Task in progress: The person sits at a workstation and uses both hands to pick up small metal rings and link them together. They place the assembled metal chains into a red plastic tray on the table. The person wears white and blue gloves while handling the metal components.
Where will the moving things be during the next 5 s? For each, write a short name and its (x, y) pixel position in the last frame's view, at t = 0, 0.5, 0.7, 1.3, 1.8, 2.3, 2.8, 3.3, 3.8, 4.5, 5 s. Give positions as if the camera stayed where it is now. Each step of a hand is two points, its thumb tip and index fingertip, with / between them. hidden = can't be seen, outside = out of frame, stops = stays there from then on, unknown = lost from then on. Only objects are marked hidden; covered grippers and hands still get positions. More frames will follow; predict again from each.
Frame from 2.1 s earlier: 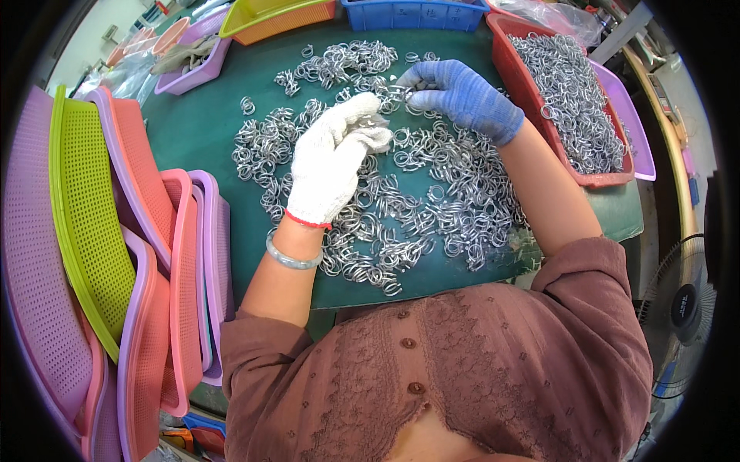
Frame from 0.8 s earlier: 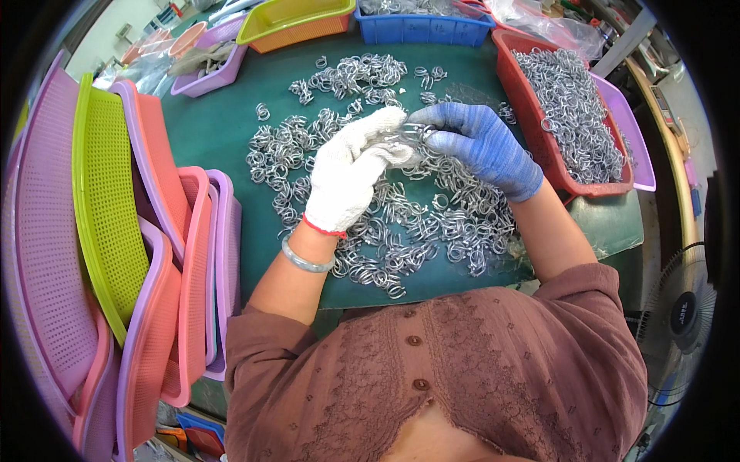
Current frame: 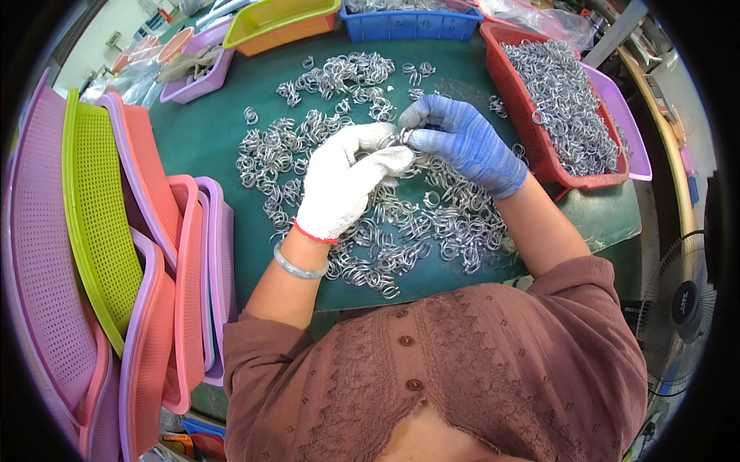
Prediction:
small bunch of silver metal rings: (399, 137) (396, 139) (400, 135) (393, 138) (393, 139) (395, 133) (402, 144) (407, 151) (403, 142) stops
left hand: (399, 156)/(394, 136) (398, 158)/(391, 128) (402, 157)/(395, 129) (387, 156)/(393, 135) (393, 155)/(392, 133) (392, 150)/(398, 154) (410, 167)/(408, 161) (406, 168)/(410, 142) (396, 159)/(404, 147) (397, 160)/(407, 152) (401, 170)/(406, 163)
right hand: (411, 139)/(400, 126) (417, 138)/(404, 126) (415, 136)/(404, 123) (408, 136)/(403, 127) (410, 142)/(396, 120) (418, 134)/(399, 112) (420, 140)/(403, 111) (422, 152)/(407, 122) (425, 144)/(407, 112) (424, 151)/(400, 121) (418, 139)/(404, 123)

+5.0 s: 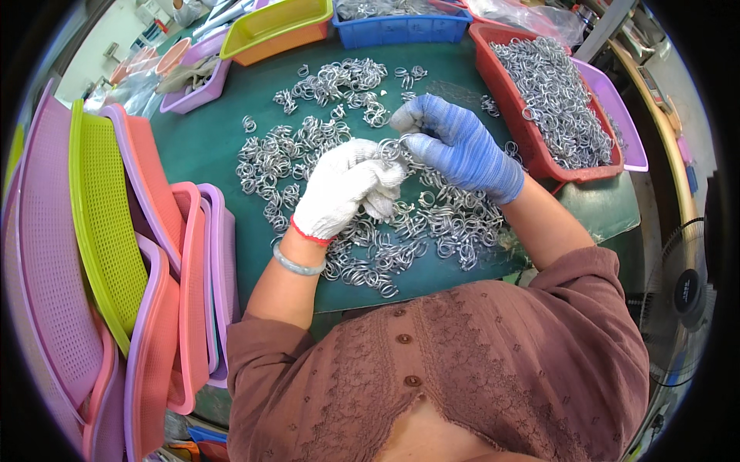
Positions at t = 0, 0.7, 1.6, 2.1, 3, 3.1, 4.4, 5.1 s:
small bunch of silver metal rings: (392, 149) (391, 147) (398, 143) (399, 149) (479, 122) (483, 121) (528, 144) (540, 141)
left hand: (394, 172)/(399, 165) (406, 159)/(400, 144) (385, 151)/(391, 131) (392, 170)/(402, 149) (419, 159)/(424, 135) (425, 159)/(429, 135) (527, 167)/(526, 117) (539, 165)/(536, 120)
right hand: (408, 142)/(395, 126) (409, 144)/(400, 131) (406, 146)/(402, 134) (404, 155)/(405, 155) (489, 120)/(472, 108) (494, 121)/(478, 108) (540, 152)/(528, 137) (549, 141)/(531, 134)

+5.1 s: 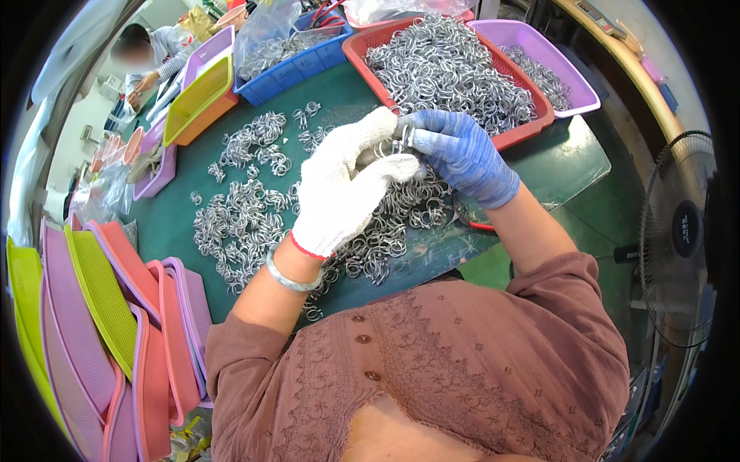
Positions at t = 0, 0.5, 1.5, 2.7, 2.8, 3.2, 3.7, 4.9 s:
small bunch of silver metal rings: (398, 140) (379, 149) (353, 175) (343, 184) (343, 185) hidden hidden hidden
left hand: (399, 167)/(384, 122) (380, 173)/(367, 127) (341, 188)/(343, 156) (341, 186)/(333, 158) (341, 186)/(335, 158) (296, 166)/(288, 142) (277, 185)/(279, 170) (305, 205)/(301, 180)
right hand: (411, 135)/(392, 136) (398, 143)/(379, 140) (368, 175)/(347, 153) (367, 228)/(343, 217) (367, 231)/(344, 220) (426, 103)/(410, 87) (361, 147)/(349, 137) (310, 188)/(285, 175)

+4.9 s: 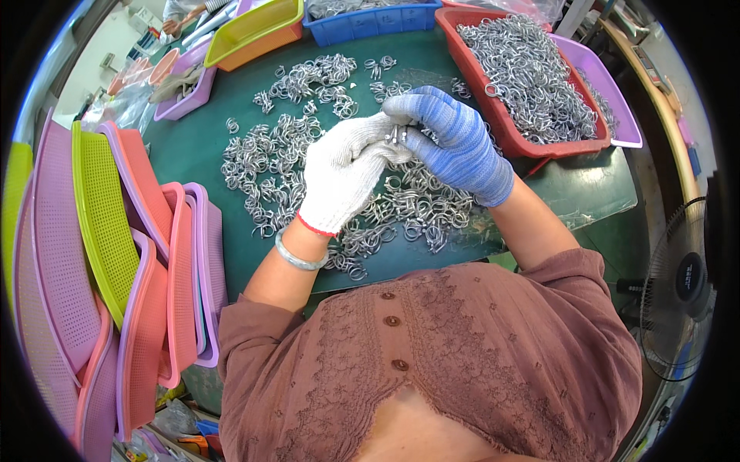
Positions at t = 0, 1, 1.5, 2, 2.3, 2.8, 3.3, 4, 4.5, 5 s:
silver metal ring piece: hidden hidden hidden hidden (412, 109) (409, 120) (417, 124) (416, 131) (435, 111) (426, 116)
left hand: (391, 150)/(392, 123) (383, 148)/(376, 121) (419, 186)/(402, 161) (395, 184)/(364, 184) (395, 170)/(378, 160) (408, 158)/(399, 140) (404, 160)/(396, 136) (400, 159)/(394, 135) (401, 156)/(396, 134) (397, 162)/(391, 139)
right hand: (406, 133)/(389, 110) (566, 51)/(566, 41) (472, 99)/(456, 82) (449, 115)/(449, 113) (420, 121)/(420, 112) (413, 141)/(413, 124) (420, 146)/(421, 128) (417, 147)/(422, 140) (433, 130)/(442, 113) (426, 133)/(428, 118)

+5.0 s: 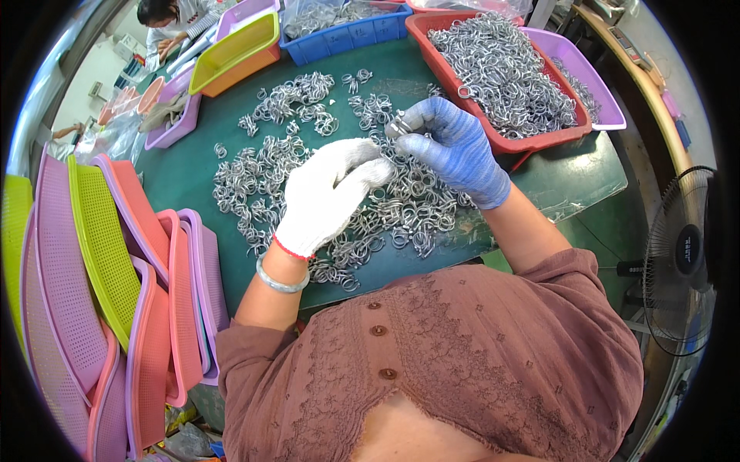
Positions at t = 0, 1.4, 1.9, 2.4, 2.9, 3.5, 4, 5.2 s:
silver metal ring piece: (399, 126) (441, 97) hidden hidden hidden hidden hidden hidden
cluster of silver metal rings: (435, 92) (435, 92) (435, 92) (373, 103) (301, 123) (317, 154) stops
left hand: (377, 174)/(370, 152) (354, 179)/(352, 162) (394, 185)/(379, 144) (377, 190)/(369, 176) (302, 134)/(314, 120) (300, 143)/(319, 135) (300, 138)/(324, 139) (298, 140)/(323, 140)
right hand: (401, 142)/(402, 127) (471, 91)/(447, 97) (549, 36)/(544, 18) (439, 98)/(435, 91) (334, 127)/(314, 120) (423, 103)/(419, 94) (417, 101)/(414, 98) (357, 110)/(350, 121)

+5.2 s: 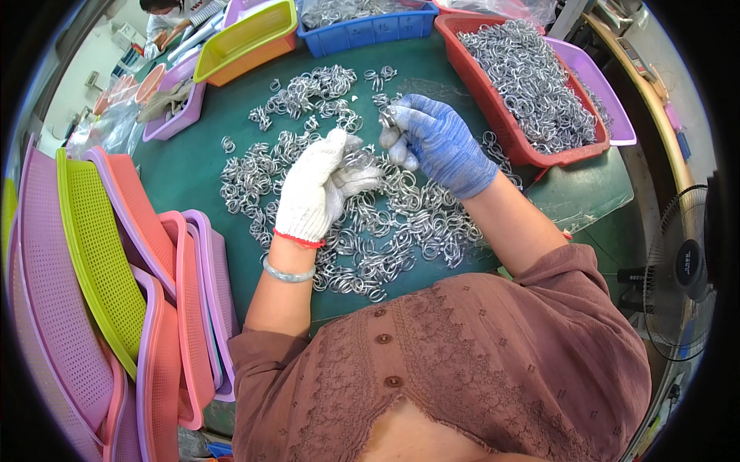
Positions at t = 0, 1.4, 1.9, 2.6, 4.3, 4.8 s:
silver metal ring piece: (387, 117) (450, 74) hidden hidden hidden hidden
left hand: (327, 138)/(353, 139) (330, 140)/(356, 139) (332, 141)/(357, 137) (339, 150)/(351, 139) (324, 140)/(343, 133) (324, 141)/(342, 131)
right hand: (395, 111)/(386, 122) (468, 64)/(461, 71) (387, 160)/(389, 121) (367, 175)/(357, 129) (373, 172)/(363, 151) (377, 168)/(374, 142)

